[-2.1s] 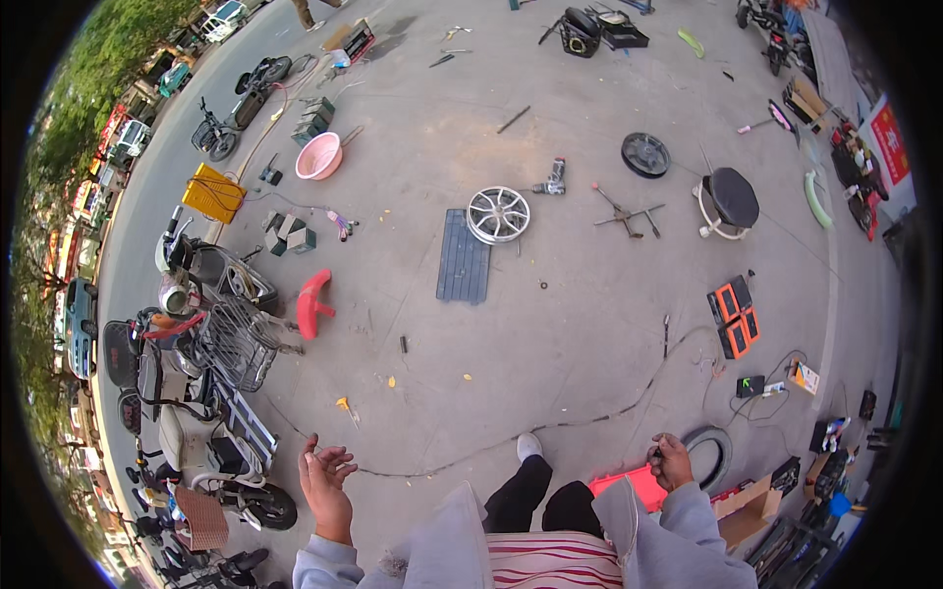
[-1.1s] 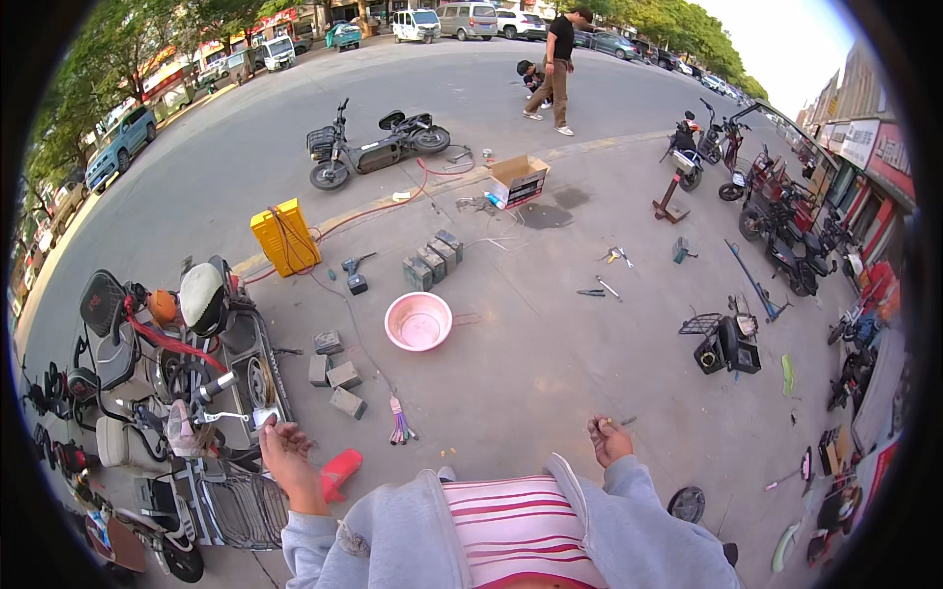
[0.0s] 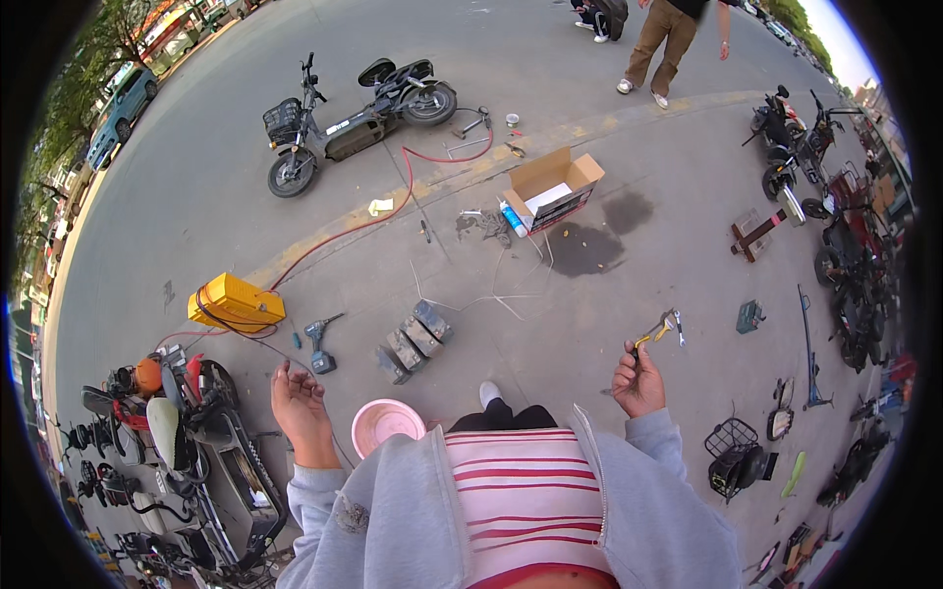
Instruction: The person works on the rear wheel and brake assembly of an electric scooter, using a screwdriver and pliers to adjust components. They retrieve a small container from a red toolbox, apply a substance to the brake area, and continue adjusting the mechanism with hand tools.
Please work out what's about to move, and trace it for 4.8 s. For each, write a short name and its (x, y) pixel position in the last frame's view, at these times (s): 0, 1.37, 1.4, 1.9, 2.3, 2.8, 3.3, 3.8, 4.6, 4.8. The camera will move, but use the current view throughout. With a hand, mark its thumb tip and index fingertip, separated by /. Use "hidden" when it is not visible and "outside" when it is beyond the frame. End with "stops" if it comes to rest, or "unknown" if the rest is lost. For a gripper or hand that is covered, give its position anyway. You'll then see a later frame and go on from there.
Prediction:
yellow angled tire valve stem: (645, 339) (495, 56) (496, 57) (496, 108) (463, 116) (468, 122) (473, 129) (479, 136) stops
scooter rear wheel with black tire: (427, 103) (427, 103) (427, 103) (427, 103) (429, 106) (429, 110) (430, 116) (428, 128) stops
left hand: (278, 371)/(285, 360) (361, 47)/(363, 51) (364, 45)/(365, 49) (434, 114)/(438, 120) (421, 134)/(428, 141) (431, 140)/(437, 142) (425, 147)/(435, 154) (422, 145)/(429, 152) (419, 142)/(422, 148) (445, 156)/(439, 156)
right hand: (643, 343)/(629, 344) (497, 59)/(493, 61) (497, 58)/(494, 60) (488, 110)/(492, 113) (453, 113)/(456, 121) (449, 118)/(452, 125) (447, 123)/(451, 127) (484, 135)/(483, 135) (513, 148)/(513, 145) (497, 143)/(495, 141)

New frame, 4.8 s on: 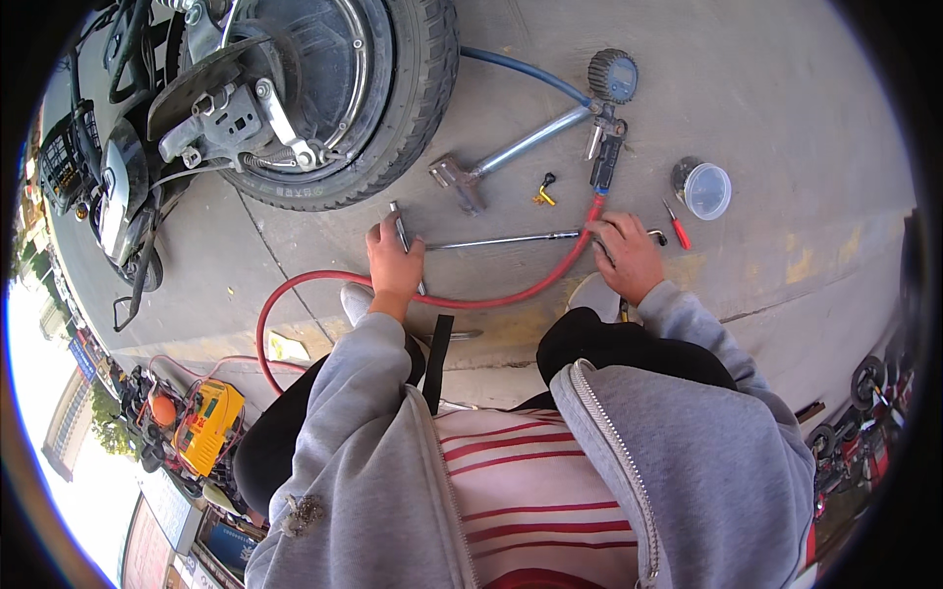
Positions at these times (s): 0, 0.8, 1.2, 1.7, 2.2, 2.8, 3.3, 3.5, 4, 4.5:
flat steel tire lever: (460, 334) (460, 334) hidden hidden hidden (452, 333) (457, 284) (445, 277) (504, 174) (503, 164)
black and yellow pliers: (630, 305) (630, 305) (631, 301) (653, 300) hidden hidden hidden hidden (689, 291) (689, 291)
scooter rear wheel with black tire: (332, 88) (304, 64) (288, 69) (299, 67) (326, 86) (279, 110) (279, 110) (279, 110) (308, 58) (320, 54)
left hand: (407, 231)/(388, 211) (294, 184)/(323, 157) (287, 176)/(320, 174) (292, 175)/(321, 175) (320, 185)/(344, 186) (462, 341)/(455, 333) (447, 302)/(441, 289) (488, 324)/(491, 309) (309, 179)/(357, 157) (369, 153)/(386, 133)
right hand: (598, 248)/(594, 230) (650, 247)/(654, 235) (615, 319)/(641, 301) (628, 313)/(655, 305) (685, 260)/(700, 241) (489, 236)/(477, 229) (449, 256)/(463, 278) (433, 278)/(441, 297) (556, 242)/(552, 218) (520, 243)/(526, 239)

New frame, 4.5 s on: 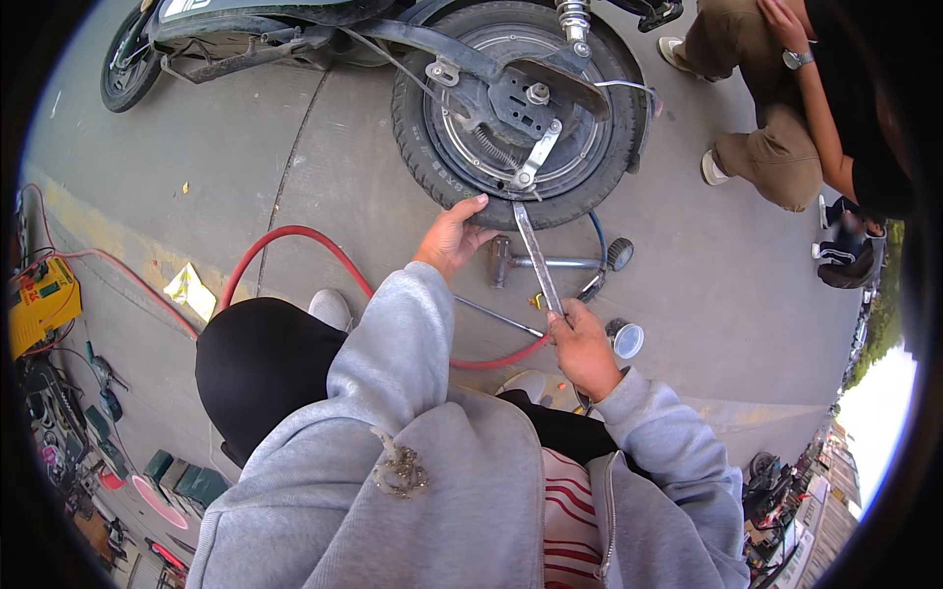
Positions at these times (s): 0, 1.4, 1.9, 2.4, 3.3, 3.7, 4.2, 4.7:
flat steel tire lever: (539, 265) (558, 249) (585, 235) (599, 207) (584, 206) (593, 218) (615, 321) hidden
scooter rear wheel with black tire: (516, 115) (520, 119) (510, 129) (512, 132) (520, 125) (518, 134) (509, 134) (503, 136)
left hand: (482, 197)/(491, 194) (437, 196)/(462, 183) (449, 225)/(466, 217) (444, 223)/(462, 219) (453, 230)/(479, 229) (452, 227)/(467, 224) (447, 226)/(461, 220) (439, 229)/(454, 222)
right hand: (550, 314)/(549, 315) (617, 334)/(605, 286) (670, 303)/(641, 262) (689, 218)/(656, 199) (663, 212)/(635, 198) (666, 236)/(660, 219) (653, 326)/(669, 311) (541, 303)/(535, 295)

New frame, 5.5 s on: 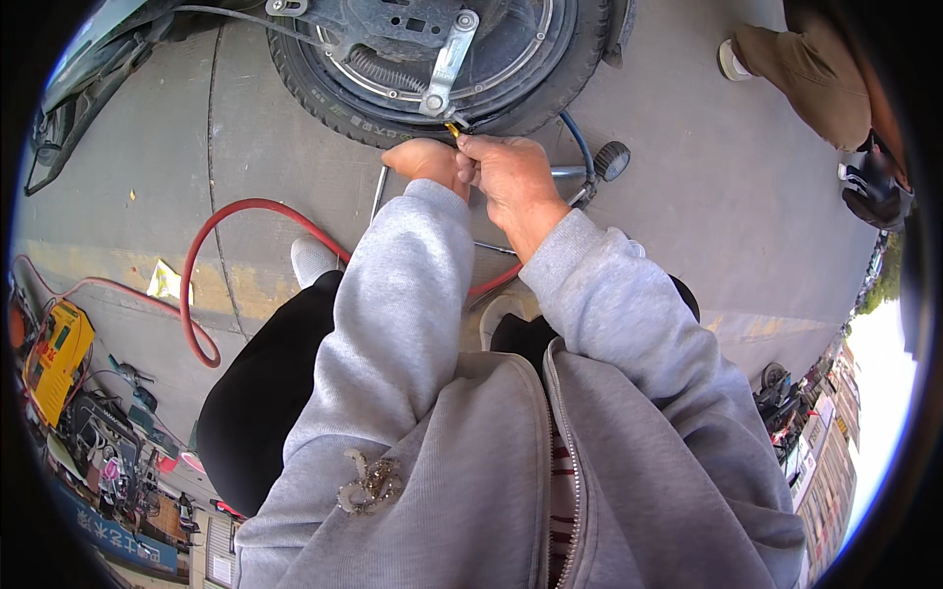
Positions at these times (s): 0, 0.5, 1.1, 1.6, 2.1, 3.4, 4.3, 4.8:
yellow angled tire valve stem: (454, 131) (434, 131) (428, 121) (435, 112) (441, 111) (450, 114) stops
scooter rear wheel with black tire: (439, 44) (469, 45) (477, 31) (496, 27) (494, 29) (481, 40) (482, 37) (454, 37)
left hand: (403, 151)/(430, 134) (404, 151)/(432, 129) (407, 150)/(442, 140) (427, 152)/(463, 143) (426, 153)/(465, 141) (408, 152)/(441, 134) (419, 147)/(446, 131) (364, 145)/(405, 124)
right hand: (460, 139)/(455, 145) (459, 127)/(462, 130) (468, 132)/(472, 138) (471, 128)/(477, 128) (477, 124)/(483, 120) (469, 125)/(477, 115) (471, 130)/(458, 122) (628, 158)/(614, 165)

